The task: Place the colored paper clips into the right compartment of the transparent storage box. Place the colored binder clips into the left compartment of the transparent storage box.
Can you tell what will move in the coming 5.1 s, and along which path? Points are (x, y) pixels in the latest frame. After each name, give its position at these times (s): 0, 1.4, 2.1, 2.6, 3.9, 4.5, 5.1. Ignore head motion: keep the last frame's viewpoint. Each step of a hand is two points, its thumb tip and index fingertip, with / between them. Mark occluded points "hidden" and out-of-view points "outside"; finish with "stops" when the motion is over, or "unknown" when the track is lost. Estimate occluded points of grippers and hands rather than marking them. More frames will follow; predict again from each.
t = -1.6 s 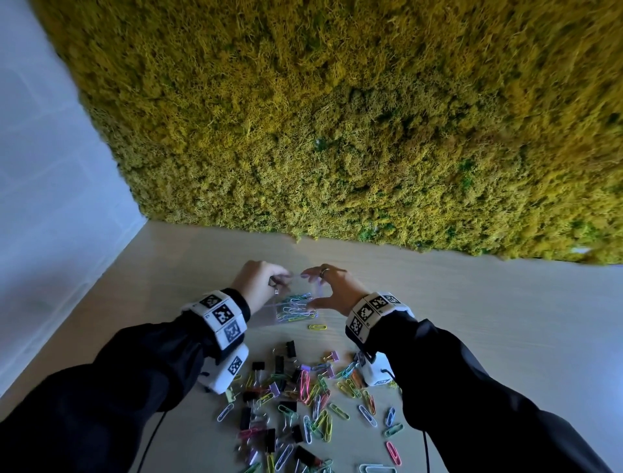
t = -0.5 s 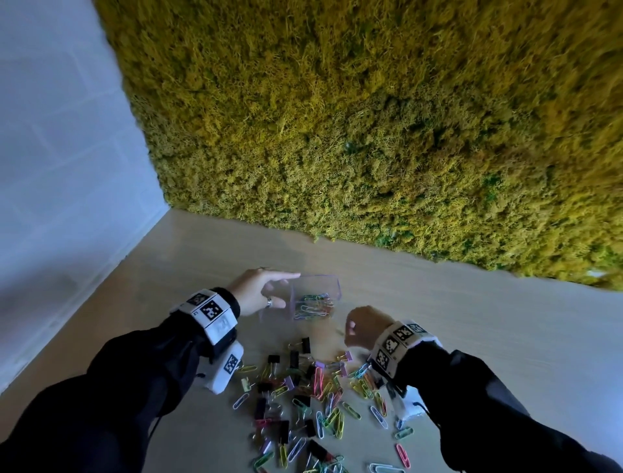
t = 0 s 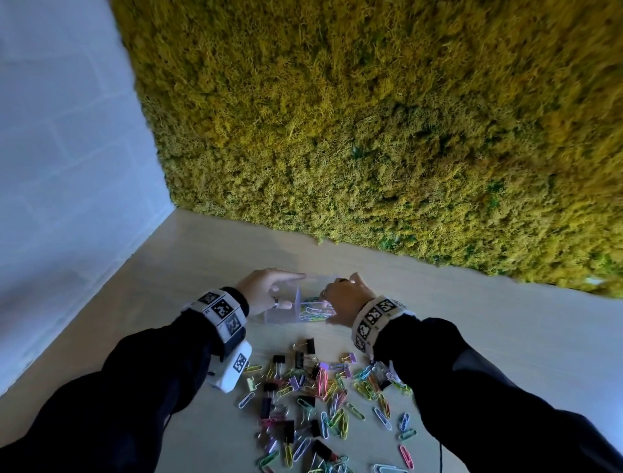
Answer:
black binder clip: (278, 361) (231, 369) hidden hidden hidden (197, 393) (197, 393)
left hand: (289, 306)/(304, 273) (237, 375)/(248, 355) (219, 383)/(235, 359) (232, 370)/(243, 362) (226, 357)/(228, 351) (310, 379)/(313, 385) (293, 386)/(298, 392)
right hand: (326, 314)/(325, 299) (284, 353)/(274, 348) (307, 337)/(301, 327) (277, 365)/(280, 364) (298, 363)/(307, 366) (303, 359)/(309, 361) (320, 339)/(321, 345)

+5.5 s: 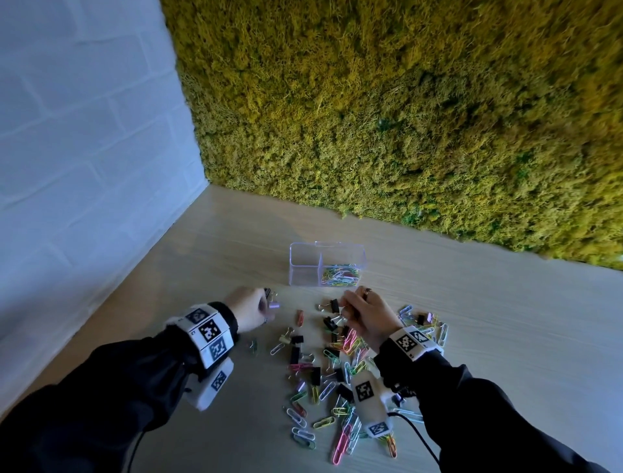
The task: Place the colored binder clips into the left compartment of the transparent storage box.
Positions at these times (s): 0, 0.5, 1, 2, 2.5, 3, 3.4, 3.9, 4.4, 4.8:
left hand: (273, 315)/(265, 312) (257, 339)/(262, 337) (274, 317)/(274, 305) (314, 408)/(306, 378) unknown
right hand: (345, 290)/(349, 300) (274, 348)/(278, 336) (326, 313)/(334, 316) (331, 410)/(339, 394) (336, 370)/(347, 374) (351, 244)/(350, 245) (340, 221)/(340, 229) (356, 254)/(356, 233) (360, 286)/(359, 263) (392, 309)/(385, 296)

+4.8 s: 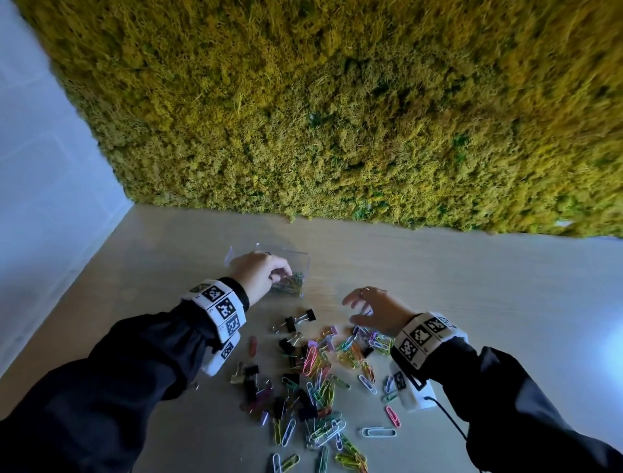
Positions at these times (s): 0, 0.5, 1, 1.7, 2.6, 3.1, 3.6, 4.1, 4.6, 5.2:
bunch of colored paper clips: hidden hidden hidden hidden (349, 369) (325, 307) (282, 267) hidden hidden hidden
linked paper clips: hidden hidden hidden hidden hidden (278, 324) (254, 292) (280, 252) hidden hidden
left hand: (280, 273)/(291, 271) (292, 408)/(304, 364) (332, 383)/(336, 338) (331, 466)/(333, 378) (308, 377)/(312, 367) (276, 325)/(275, 332) (253, 294)/(254, 301) (278, 252)/(283, 249) (261, 276)/(282, 264) (259, 388)/(272, 373)
right hand: (351, 317)/(343, 303) (376, 372)/(371, 333) (365, 393)/(370, 347) outside/(356, 393) (351, 379)/(347, 376) (326, 316)/(326, 315) (285, 267)/(276, 261) (292, 282)/(298, 241) (312, 280)/(307, 274) (310, 407)/(301, 384)

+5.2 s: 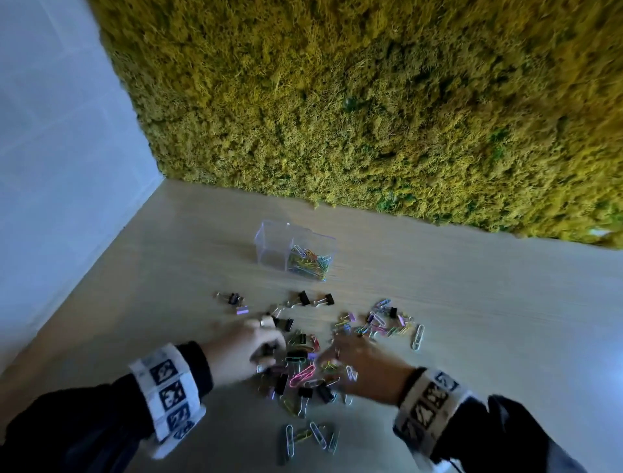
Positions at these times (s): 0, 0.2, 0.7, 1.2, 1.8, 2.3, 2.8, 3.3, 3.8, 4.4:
black binder clip: hidden hidden hidden hidden (265, 415) (251, 394) (238, 371) (201, 328) stops
black binder clip: hidden hidden hidden hidden (392, 318) (392, 318) (391, 317) (366, 285) hidden hidden
left hand: (277, 361)/(290, 349) (290, 386)/(297, 357) (296, 390)/(304, 368) (282, 390)/(294, 372) (259, 382)/(274, 372) unknown
right hand: (325, 385)/(317, 363) (321, 410)/(321, 391) (350, 384)/(346, 371) (407, 342)/(410, 317) (400, 317)/(399, 312) (400, 297)/(397, 296) (389, 318)/(396, 308) (362, 288)/(368, 281) (339, 309)/(325, 301) (316, 314)/(308, 301)

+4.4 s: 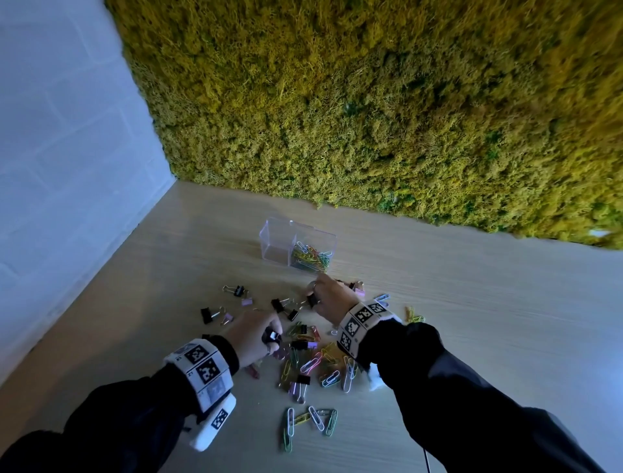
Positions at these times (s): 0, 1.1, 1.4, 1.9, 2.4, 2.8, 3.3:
black binder clip: (299, 344) (299, 344) (299, 344) (299, 344) (303, 347) (337, 278) (335, 275)
left hand: (277, 343)/(280, 332) (260, 349)/(253, 325) (249, 371)/(256, 354) (290, 381)/(294, 328) (279, 389)/(291, 353) (294, 347)/(303, 316) (287, 327)/(290, 326)
right hand: (316, 307)/(310, 295) (286, 303)/(285, 291) (289, 322)/(282, 317) (308, 348)/(303, 327) (308, 351)/(310, 334) (339, 279)/(343, 273) (334, 314)/(325, 303)

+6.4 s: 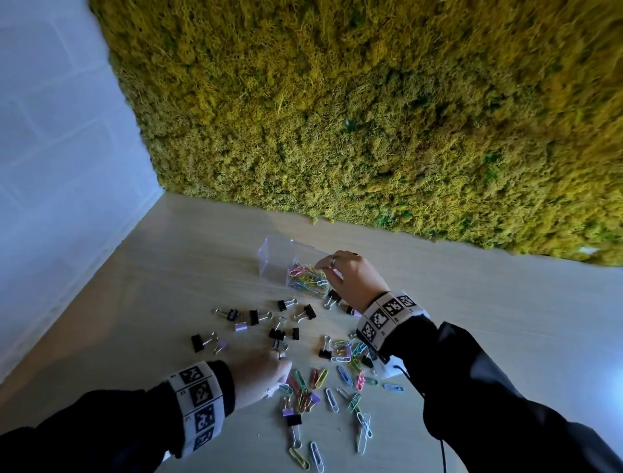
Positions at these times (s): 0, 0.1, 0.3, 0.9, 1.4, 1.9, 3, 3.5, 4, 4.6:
transparent storage box: (295, 266) (295, 266) (295, 266) (311, 275) (305, 273) stops
right hand: (325, 266)/(315, 266) (334, 268)/(324, 267) (337, 281)/(337, 262) (327, 282)/(333, 253) (318, 285)/(317, 269) (323, 407)/(318, 401) (287, 380)/(297, 373) (312, 379)/(304, 377) (329, 372)/(325, 373) (354, 389)/(370, 388)

